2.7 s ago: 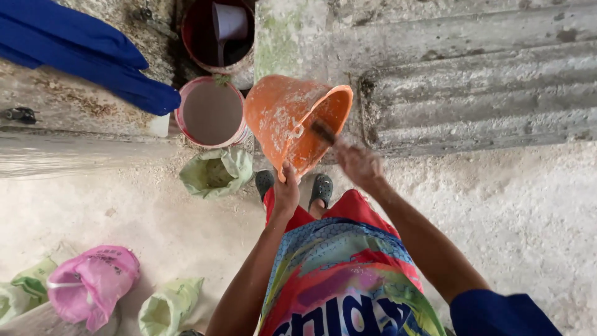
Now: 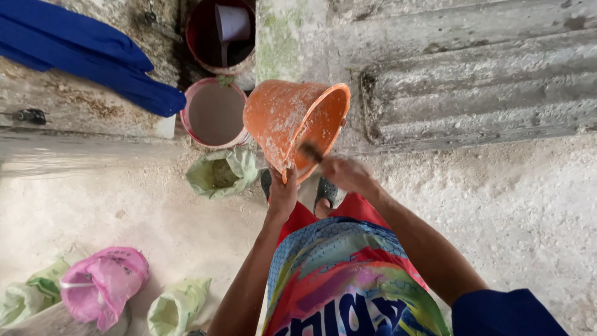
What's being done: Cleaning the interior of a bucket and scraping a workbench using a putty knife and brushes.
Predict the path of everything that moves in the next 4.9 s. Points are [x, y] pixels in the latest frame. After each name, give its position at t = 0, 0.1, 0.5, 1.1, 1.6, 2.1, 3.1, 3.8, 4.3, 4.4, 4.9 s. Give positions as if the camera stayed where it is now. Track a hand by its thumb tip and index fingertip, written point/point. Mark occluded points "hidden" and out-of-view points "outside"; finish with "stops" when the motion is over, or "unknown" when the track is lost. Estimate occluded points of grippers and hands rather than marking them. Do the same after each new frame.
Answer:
orange plastic bucket: [296, 127] [293, 128] [296, 129] [294, 125] [296, 125] [296, 125] [304, 115] [301, 118] [298, 126] [297, 118] [293, 110]
small dark brush: [315, 156] [302, 166] [315, 148] [305, 156] [319, 129] [305, 137] [313, 109] [291, 148] [289, 138] [310, 104] [302, 93]
left hand: [291, 162]/[266, 154] [291, 163]/[267, 158] [298, 168]/[270, 161] [293, 166]/[273, 157] [297, 158]/[268, 155] [296, 161]/[269, 157] [282, 155]/[259, 125] [282, 158]/[259, 137] [282, 159]/[248, 141] [281, 151]/[249, 125] [278, 153]/[244, 132]
right hand: [323, 158]/[310, 149] [312, 172]/[315, 168] [320, 168]/[319, 152] [319, 175]/[312, 157] [323, 151]/[322, 146] [315, 154]/[303, 131] [322, 114]/[312, 102] [286, 154]/[286, 153] [313, 139]/[310, 136] [312, 124]/[309, 104] [309, 123]/[308, 104]

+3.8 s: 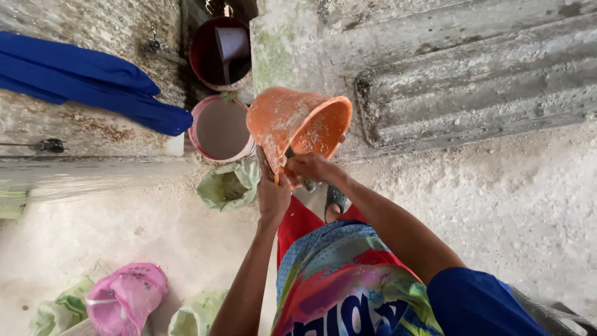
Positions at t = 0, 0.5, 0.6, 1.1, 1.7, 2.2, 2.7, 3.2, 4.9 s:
orange plastic bucket: [297, 131] [295, 138] [292, 131] [287, 124] [294, 125] [302, 121] stops
small dark brush: [294, 161] [290, 151] [308, 116] [300, 107] [302, 124] [306, 143] [290, 147] [314, 112] [323, 124]
left hand: [281, 171]/[258, 152] [282, 171]/[248, 157] [279, 163]/[247, 141] [276, 166]/[244, 149] [283, 162]/[257, 143] [287, 158]/[271, 147] [282, 160]/[263, 148] [282, 157]/[265, 145] [288, 168]/[269, 152]
right hand: [289, 166]/[290, 165] [314, 149]/[311, 147] [311, 135]/[306, 116] [309, 135]/[306, 117] [309, 143]/[302, 127] [302, 148]/[303, 136] [302, 142]/[299, 151] [318, 130]/[316, 113] [326, 140]/[317, 125]

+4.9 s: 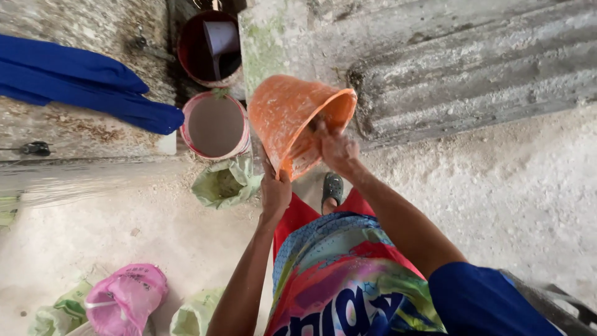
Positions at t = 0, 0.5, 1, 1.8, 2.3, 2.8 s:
orange plastic bucket: [298, 121] [299, 122] [298, 123] [296, 114] [308, 116] [321, 118]
small dark brush: [317, 126] [295, 164] [327, 129] [313, 150] [359, 136] [342, 141]
left hand: [285, 172]/[264, 157] [288, 171]/[264, 154] [285, 168]/[263, 155] [285, 167]/[283, 164] unknown
right hand: [321, 142]/[311, 127] [302, 171]/[299, 158] [351, 146]/[339, 137] [328, 170]/[325, 161] [360, 156]/[352, 163] [340, 165]/[342, 164]

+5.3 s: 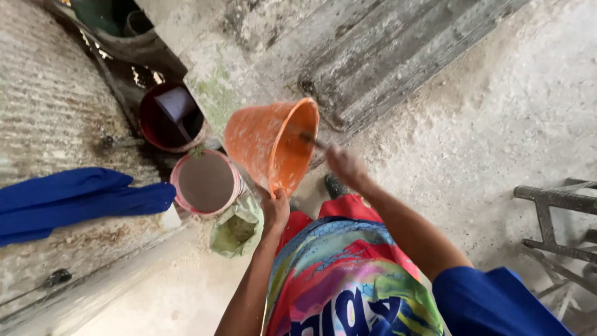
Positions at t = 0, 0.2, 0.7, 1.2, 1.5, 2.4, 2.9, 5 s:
orange plastic bucket: [274, 146] [276, 144] [279, 144] [259, 136] [259, 135] [252, 134] [262, 128] [278, 151]
small dark brush: [315, 142] [301, 176] [308, 173] [323, 129] [308, 156] [311, 124] [302, 132] [291, 191]
left hand: [279, 191]/[257, 185] [281, 194]/[267, 188] [276, 191]/[249, 180] [235, 169]/[234, 172] [231, 168]/[232, 173] [228, 171]/[230, 175] [255, 173]/[251, 167] [275, 188]/[265, 189]
right hand: [328, 166]/[331, 159] [326, 190]/[320, 184] [326, 183]/[333, 184] [335, 150]/[339, 142] [326, 164]/[331, 161] [323, 144]/[332, 143] [313, 154]/[325, 150] [303, 197]/[309, 201]

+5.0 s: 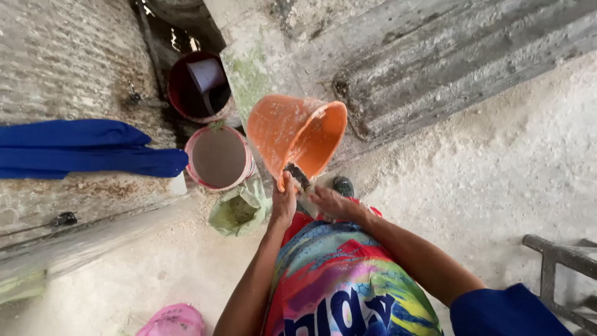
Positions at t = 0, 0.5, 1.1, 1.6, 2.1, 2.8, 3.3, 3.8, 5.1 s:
orange plastic bucket: [296, 136] [294, 120] [296, 116] [296, 117] [297, 121] [281, 126] [287, 126] [284, 124] [281, 129]
small dark brush: [300, 178] [333, 134] [325, 144] [326, 162] [328, 156] [335, 142] [328, 159] [293, 164] [299, 123]
left hand: [287, 173]/[275, 172] [285, 162]/[277, 164] [281, 158]/[276, 159] [283, 164]/[280, 165] [285, 159]/[283, 160] [293, 168]/[295, 168] [291, 164]/[287, 165] [288, 163]/[269, 161] [273, 162]/[245, 153]
right hand: [312, 187]/[317, 192] [344, 157]/[344, 154] [330, 171]/[339, 174] [337, 184]/[345, 185] [333, 178]/[344, 181] [338, 181]/[342, 173] [330, 181]/[335, 190] [307, 175]/[300, 162] [306, 147]/[298, 126]

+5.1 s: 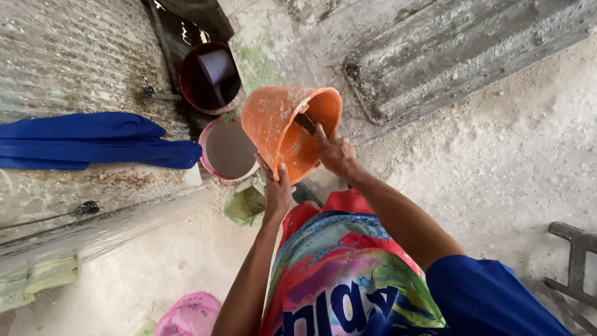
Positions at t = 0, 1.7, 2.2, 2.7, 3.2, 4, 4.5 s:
orange plastic bucket: [290, 131] [299, 134] [295, 134] [301, 138] [308, 145] [312, 154] [309, 158]
small dark brush: [309, 125] [296, 145] [284, 147] [298, 150] [317, 134] [317, 144] [331, 159]
left hand: [283, 163]/[255, 155] [283, 168]/[272, 156] [279, 168]/[277, 172] [278, 173]/[279, 172] [271, 175]/[272, 172] [278, 173]/[273, 164] [273, 175]/[264, 165]
right hand: [315, 149]/[308, 127] [301, 146]/[299, 145] [304, 157]/[302, 157] [309, 162]/[312, 162] [336, 139]/[339, 138] [346, 147]/[353, 148] [340, 163]/[348, 163]

